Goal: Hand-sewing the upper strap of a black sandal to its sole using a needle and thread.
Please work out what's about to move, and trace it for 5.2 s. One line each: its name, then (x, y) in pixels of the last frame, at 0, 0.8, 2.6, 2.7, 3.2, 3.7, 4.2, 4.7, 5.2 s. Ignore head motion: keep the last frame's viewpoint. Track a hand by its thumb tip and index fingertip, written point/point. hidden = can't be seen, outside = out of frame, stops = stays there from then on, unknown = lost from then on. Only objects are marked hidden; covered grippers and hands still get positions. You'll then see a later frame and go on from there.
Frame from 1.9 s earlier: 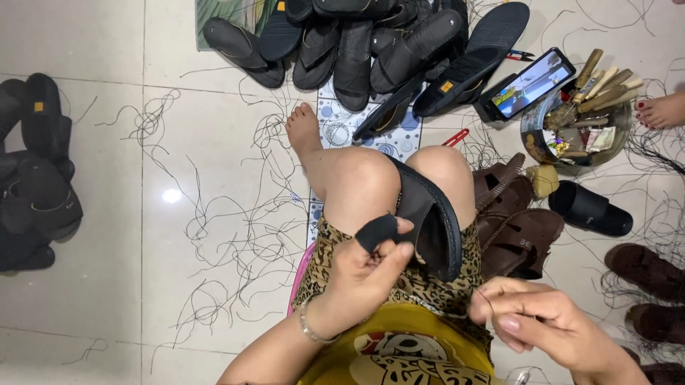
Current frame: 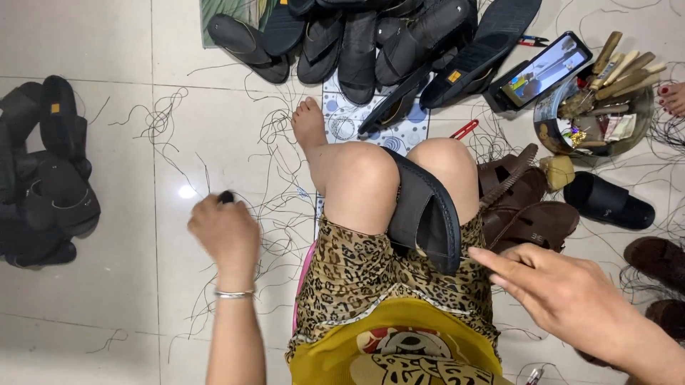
black slide sandal: (425, 210) (428, 202) (426, 204) (426, 204) (427, 203) (427, 212) (431, 207) (425, 196) (428, 206)
stitching awl: hidden (459, 248) hidden hidden hidden (532, 253) (477, 253) (463, 243) (453, 242)
black sewing thread: (412, 246) hidden hidden hidden (372, 222) (351, 226) (338, 223) (338, 223) hidden
left hand: (245, 204)/(241, 206) (442, 258)/(434, 222) (351, 218)/(353, 199) (422, 274)/(407, 275) (431, 235)/(405, 254) (256, 200)/(268, 200) (445, 264)/(427, 226) (449, 260)/(429, 223) (435, 253)/(442, 241)
right hand: (509, 282)/(476, 249) (474, 257)/(478, 237) (597, 197)/(629, 165) (525, 230)/(530, 192) (498, 222)/(498, 254) (514, 266)/(493, 211) (520, 275)/(472, 245) (472, 256)/(474, 234) (490, 261)/(476, 236)

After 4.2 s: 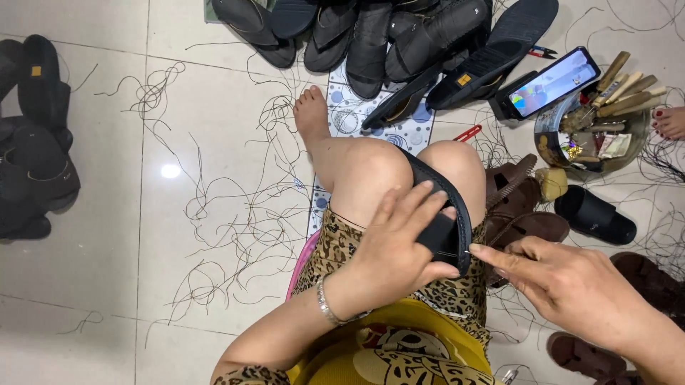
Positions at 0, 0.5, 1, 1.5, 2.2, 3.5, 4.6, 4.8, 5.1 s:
stitching awl: (482, 257) (471, 247) (461, 246) (528, 264) hidden (481, 257) (466, 253) (474, 253) (464, 254)
black sewing thread: (348, 222) (348, 222) hidden hidden hidden (380, 232) (347, 227) (349, 230) (352, 230)
left hand: (456, 270)/(437, 229) (460, 267)/(441, 227) (444, 258)/(451, 245) (439, 247)/(442, 234) (408, 281)/(408, 266) (363, 197)/(342, 166) (448, 269)/(437, 261) (447, 287)/(447, 283) (442, 258)/(451, 247)
right hand: (524, 281)/(477, 249) (479, 261)/(482, 239) (497, 268)/(486, 241) (510, 277)/(507, 292) (594, 199)/(611, 173) (522, 280)/(474, 248) (484, 260)/(482, 242) stops

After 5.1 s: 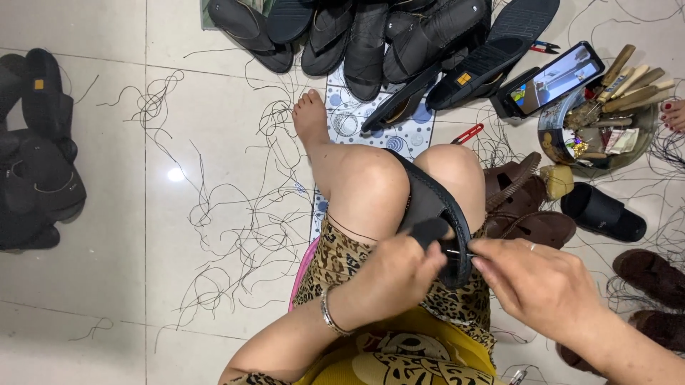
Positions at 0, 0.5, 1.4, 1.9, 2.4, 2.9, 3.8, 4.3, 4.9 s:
black slide sandal: (437, 212) (440, 213) (434, 218) (434, 218) (434, 218) (430, 206) (442, 181) (433, 203) (432, 200)
stitching awl: (464, 253) hidden hidden (532, 257) (531, 274) (503, 284) (535, 208) (565, 239) (489, 279)
black sewing thread: (351, 231) hidden hidden (387, 231) (385, 236) (348, 225) (364, 275) (370, 247) (377, 217)
left hand: (441, 258)/(450, 247) (444, 251)/(432, 256) (400, 282)/(397, 280) (308, 182)/(320, 193) (316, 184)/(327, 197) (442, 261)/(432, 241) (299, 254)/(311, 264) (313, 226)/(289, 215) (449, 291)/(458, 224)
right hand: (487, 260)/(482, 240) (517, 264)/(503, 266) unknown

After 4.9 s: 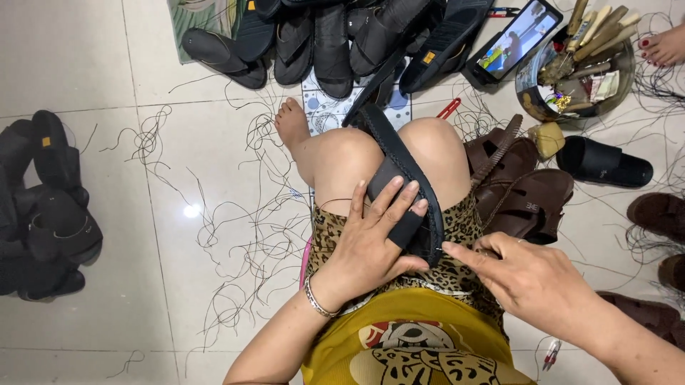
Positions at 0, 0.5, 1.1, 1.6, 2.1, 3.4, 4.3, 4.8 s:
stitching awl: (471, 251) (436, 241) (441, 247) (543, 255) (596, 261) (439, 285) (494, 256) (531, 236)
black sewing thread: (334, 201) (334, 201) hidden hidden hidden (417, 270) (348, 223) hidden
left hand: (430, 268)/(424, 200) (437, 257)/(427, 194) (415, 260)/(422, 248) (406, 243)/(414, 212) (395, 233)/(401, 218) (411, 265)/(410, 274) (286, 179)/(293, 203) (326, 247)/(328, 236)
right hand: (484, 272)/(450, 248) (470, 258)/(450, 232) (459, 251)/(456, 232) (539, 271)/(518, 232) (540, 272)/(554, 293) (430, 272)/(419, 263) (480, 240)/(477, 276) (499, 261)/(497, 212)

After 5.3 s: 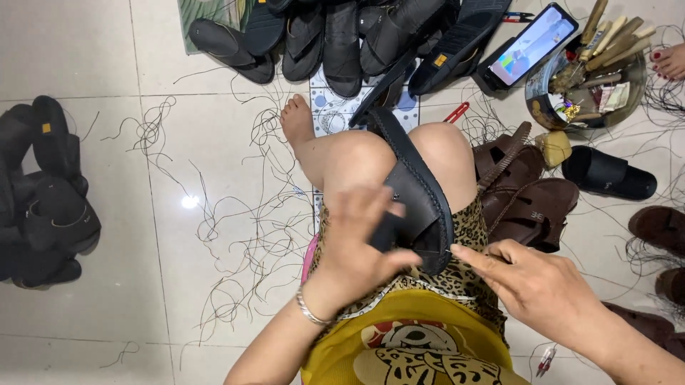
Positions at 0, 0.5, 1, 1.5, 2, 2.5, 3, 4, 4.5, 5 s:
stitching awl: (471, 255) (447, 248) (454, 250) (555, 262) (469, 274) (649, 191) (502, 279) (472, 253) (460, 253) (454, 246)
black sewing thread: hidden hidden hidden hidden (423, 269) (390, 254) (357, 240) hidden hidden hidden
left hand: (420, 256)/(395, 209) (443, 260)/(431, 200) (421, 284)/(430, 267) (417, 245)/(422, 210) (399, 253)/(395, 223) (382, 290)/(374, 293) (248, 178)/(267, 192) (287, 196)/(274, 196) (447, 269)/(436, 209) (427, 285)/(426, 275)
right hand: (489, 274)/(456, 248) (471, 256)/(467, 245) (466, 257)/(466, 235) (537, 274)/(514, 238) (469, 289)/(455, 287) (608, 186)/(622, 160) (475, 273)/(463, 286) (495, 275)/(462, 249) (500, 275)/(469, 243) (469, 257)/(462, 232)

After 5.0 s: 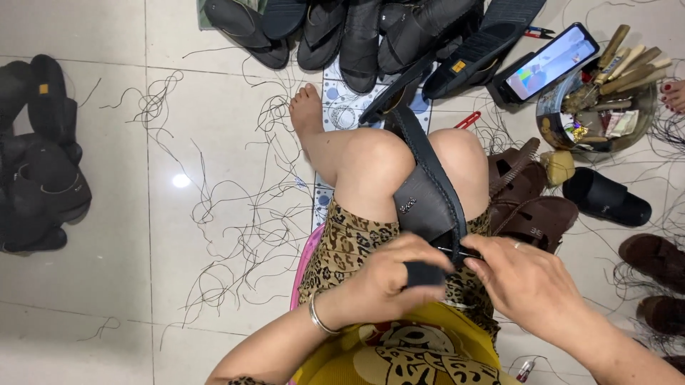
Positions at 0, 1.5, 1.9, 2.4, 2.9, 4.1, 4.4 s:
stitching awl: (462, 252) (485, 290) (471, 286) (635, 262) hidden (532, 253) (479, 256)
black sewing thread: hidden hidden (436, 273) (505, 247) hidden (361, 171) (415, 247)
left hand: (437, 287)/(438, 278) (406, 234)/(413, 222) (433, 290)/(439, 249) (398, 255)/(381, 267) (318, 216)/(332, 212) (293, 199)/(304, 205) (344, 211)/(323, 189)
right hand: (476, 264)/(472, 239) (500, 299)/(515, 321) (457, 285)/(448, 266) (611, 232)/(620, 236) unknown

